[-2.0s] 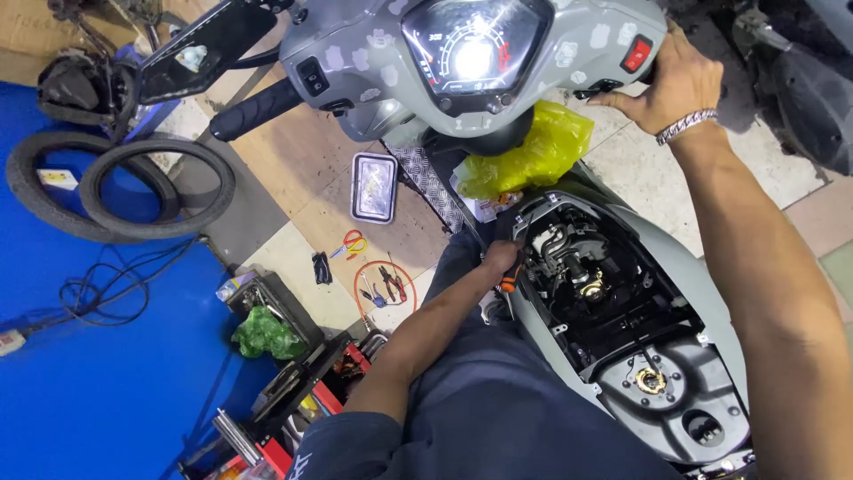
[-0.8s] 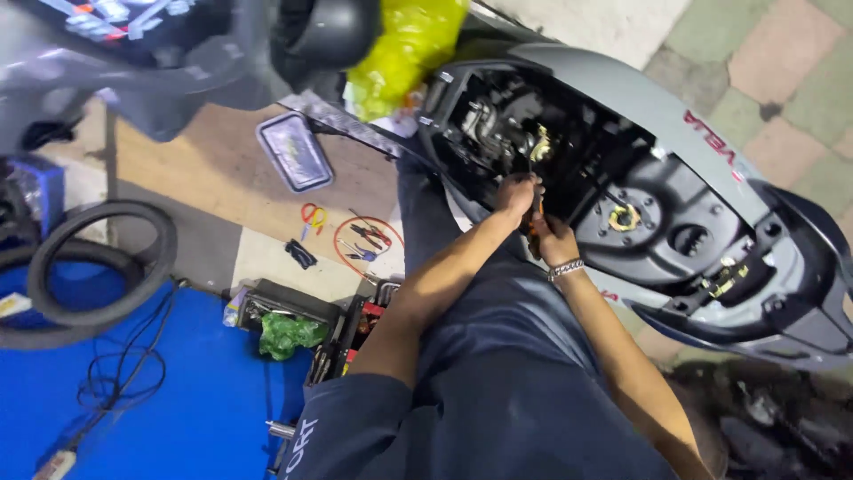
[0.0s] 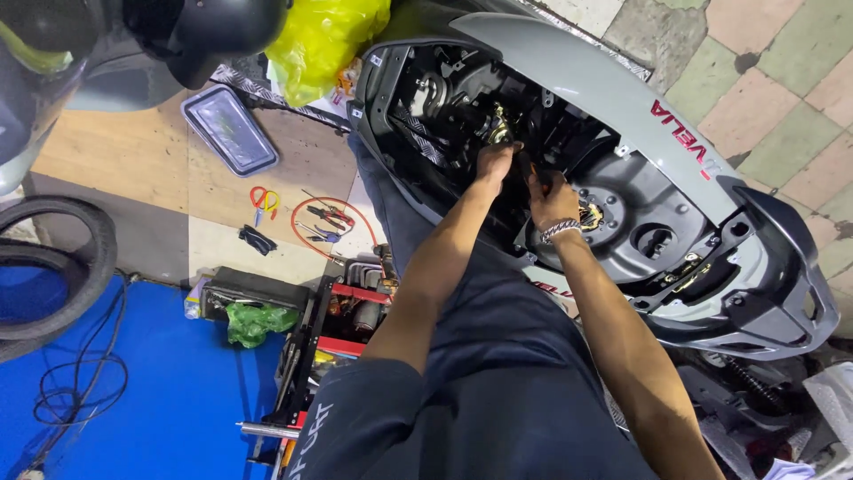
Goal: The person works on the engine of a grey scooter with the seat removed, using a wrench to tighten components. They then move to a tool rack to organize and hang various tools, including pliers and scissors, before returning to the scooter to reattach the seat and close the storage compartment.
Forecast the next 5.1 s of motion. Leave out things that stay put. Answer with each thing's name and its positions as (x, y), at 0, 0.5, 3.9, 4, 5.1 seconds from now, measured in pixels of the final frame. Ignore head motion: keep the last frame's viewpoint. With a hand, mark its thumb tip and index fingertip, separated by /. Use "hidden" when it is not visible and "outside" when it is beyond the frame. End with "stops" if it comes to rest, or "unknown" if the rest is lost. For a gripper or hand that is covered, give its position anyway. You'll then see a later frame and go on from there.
orange-handled screwdriver: (530, 173) (530, 171) (389, 210) (389, 210) (398, 213)
left hand: (524, 141)/(520, 146) (525, 140)/(519, 145) (383, 175)/(395, 178) (382, 174)/(394, 178) (391, 176)/(402, 184)

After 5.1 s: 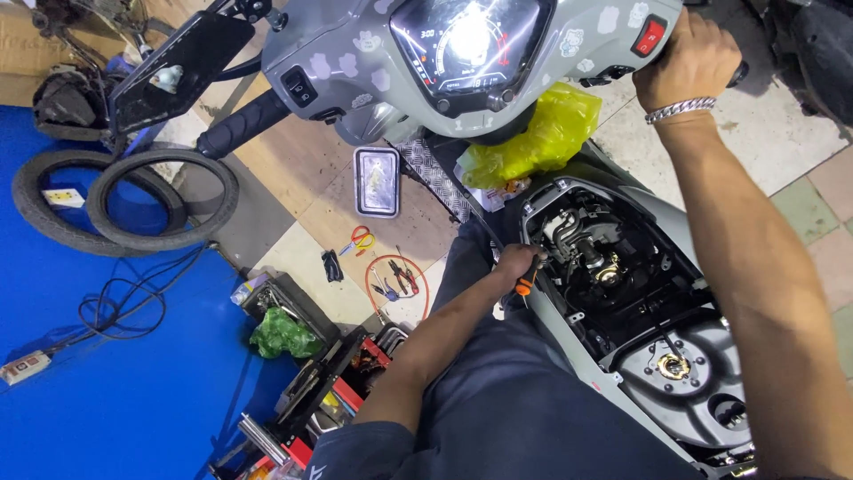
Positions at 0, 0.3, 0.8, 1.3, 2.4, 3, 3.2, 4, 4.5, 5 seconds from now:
orange-handled screwdriver: (529, 276) (526, 271) (524, 256) (521, 244) (528, 257) (534, 260) (537, 260) (617, 322) (621, 310) (615, 305)
left hand: (539, 248)/(545, 257) (537, 236)/(536, 244) (485, 222)/(479, 212) (294, 98)/(250, 36) (277, 93)/(251, 57) (279, 99)/(261, 72) (283, 93)/(249, 61) (622, 309)/(614, 309) (619, 289)/(613, 292) (617, 284)/(611, 286)
right hand: (662, 57)/(672, 35) (615, 130)/(676, 86) (514, 246)/(512, 255) (504, 248)/(512, 243) (512, 261)/(519, 257) (518, 261)/(524, 256) (520, 260)/(528, 253) (607, 334)/(624, 333) (620, 316)/(633, 317) (619, 309)/(622, 319)

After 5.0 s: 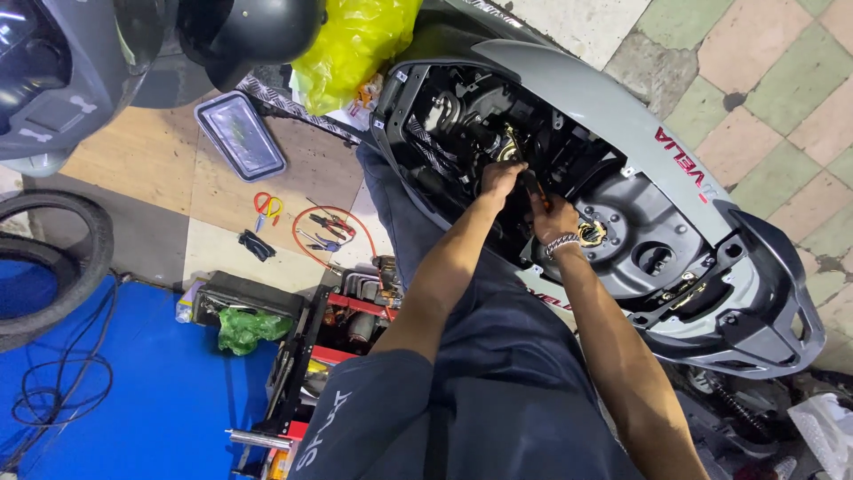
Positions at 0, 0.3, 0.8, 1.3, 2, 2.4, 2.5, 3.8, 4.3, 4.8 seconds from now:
orange-handled screwdriver: (532, 187) (531, 186) (532, 188) (535, 172) (540, 171) (539, 169) (539, 169) (470, 219) (481, 220) (483, 229)
left hand: (529, 160)/(524, 163) (528, 160)/(522, 162) (526, 158)/(520, 165) (529, 151)/(525, 160) (532, 152)/(528, 159) (531, 152)/(527, 160) (532, 152)/(527, 160) (488, 212)/(483, 207) (487, 232)/(482, 221) (484, 245)/(485, 229)
right hand: (531, 195)/(541, 201) (531, 193)/(528, 210) (542, 185)/(533, 199) (528, 180)/(545, 175) (534, 177)/(547, 172) (535, 178)/(546, 172) (535, 178)/(546, 173) (506, 269)/(512, 249) (497, 267)/(507, 243) (481, 292)/(499, 266)

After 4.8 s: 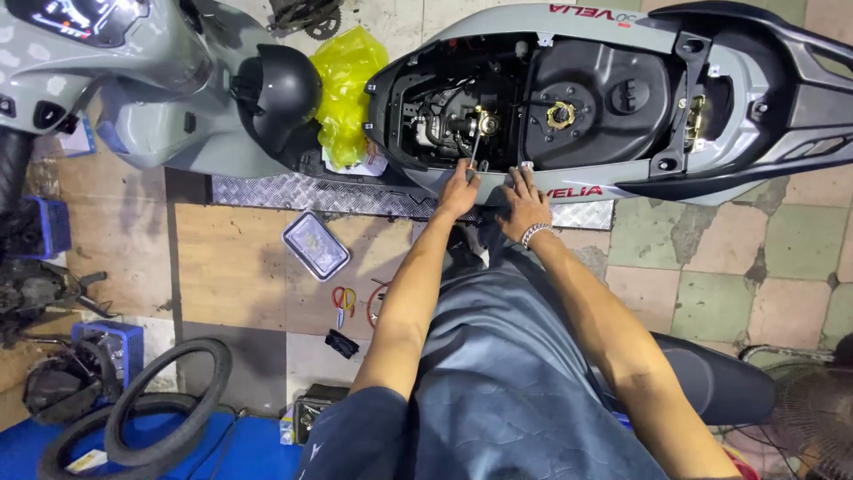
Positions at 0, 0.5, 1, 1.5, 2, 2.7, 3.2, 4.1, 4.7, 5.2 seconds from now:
orange-handled screwdriver: (472, 163) (477, 160) (479, 160) (480, 158) (485, 157) (484, 157) (485, 158) (484, 158) (457, 152) (446, 150)
left hand: (479, 175)/(475, 165) (480, 181)/(478, 167) (480, 182)/(478, 168) (480, 184)/(478, 169) (482, 181)/(480, 166) (480, 181)/(479, 166) (481, 183)/(480, 166) (481, 183)/(480, 164) (463, 168)/(459, 158) (456, 163)/(451, 158)
right hand: (496, 218)/(500, 187) (496, 220)/(499, 192) (496, 220)/(500, 194) (496, 220)/(501, 195) (495, 219)/(501, 194) (497, 218)/(501, 195) (497, 219)/(502, 196) (498, 220)/(504, 197) (511, 202)/(515, 185) (505, 170)/(517, 169)

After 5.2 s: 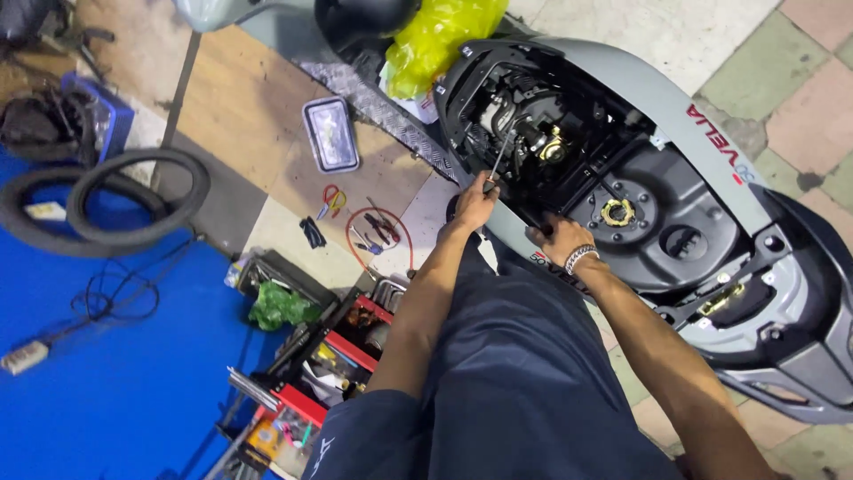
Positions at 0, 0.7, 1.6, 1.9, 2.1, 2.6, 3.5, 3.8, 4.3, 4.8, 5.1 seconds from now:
orange-handled screwdriver: (496, 168) (505, 168) (351, 223) (343, 205) (343, 194) (347, 194) (355, 194) (360, 196) (361, 202) stops
yellow and red scissors: (331, 201) (331, 201) (331, 201) (331, 201) (331, 201) (346, 195) (354, 201) (349, 202) (352, 210) stops
bunch of pliers and hand tools: (376, 233) (376, 233) (376, 233) (376, 233) (376, 233) (376, 230) (357, 241) (354, 225) (354, 226) (352, 232) (347, 241)
left hand: (496, 187)/(496, 177) (509, 184)/(505, 176) (353, 251)/(364, 249) (361, 264)/(370, 263) (386, 236)/(388, 243) (395, 220)/(390, 225) (369, 231)/(365, 243) (370, 221)/(360, 230) (366, 218)/(361, 228) (362, 222)/(363, 228) (357, 227)/(357, 229)
right hand: (532, 232)/(544, 231) (529, 226)/(551, 217) (347, 239)/(363, 237) (343, 214)/(350, 212) (344, 197)/(347, 191) (351, 190)/(342, 185) (361, 196)/(358, 196) (364, 205)/(360, 205) (367, 210)/(366, 209) stops

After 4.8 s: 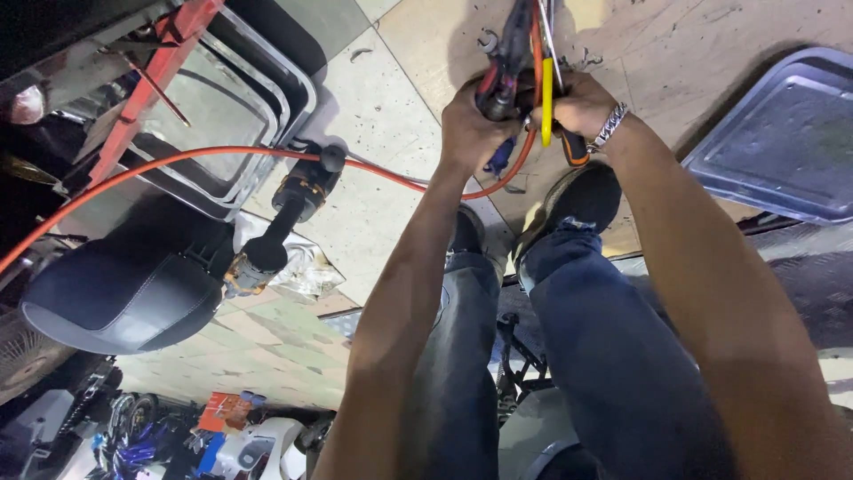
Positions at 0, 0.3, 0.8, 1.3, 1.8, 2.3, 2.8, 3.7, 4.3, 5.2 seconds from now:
orange-handled screwdriver: (562, 100) (564, 105) (556, 112) (584, 124) (612, 139) (614, 188) (647, 396) hidden outside outside
yellow and red scissors: (548, 77) (556, 81) (545, 93) (594, 102) (619, 129) (629, 175) (716, 386) hidden outside outside
bunch of pliers and hand tools: (504, 83) (485, 91) (490, 94) (507, 81) (491, 71) (504, 83) (378, 371) outside outside outside
orange air hose: (413, 184) (419, 189) (414, 192) (436, 192) (453, 198) (458, 214) (417, 372) outside outside outside
left hand: (517, 129)/(498, 84) (514, 127)/(507, 121) (513, 133)/(501, 105) (543, 111)/(517, 92) (520, 91)/(489, 93) (530, 97)/(504, 90) (439, 388)/(434, 343) outside outside outside
right hand: (529, 119)/(532, 102) (532, 123)/(533, 110) (528, 132)/(529, 123) (547, 115)/(555, 108) (575, 146)/(581, 145) (570, 189)/(577, 198) (621, 345)/(627, 358) unknown

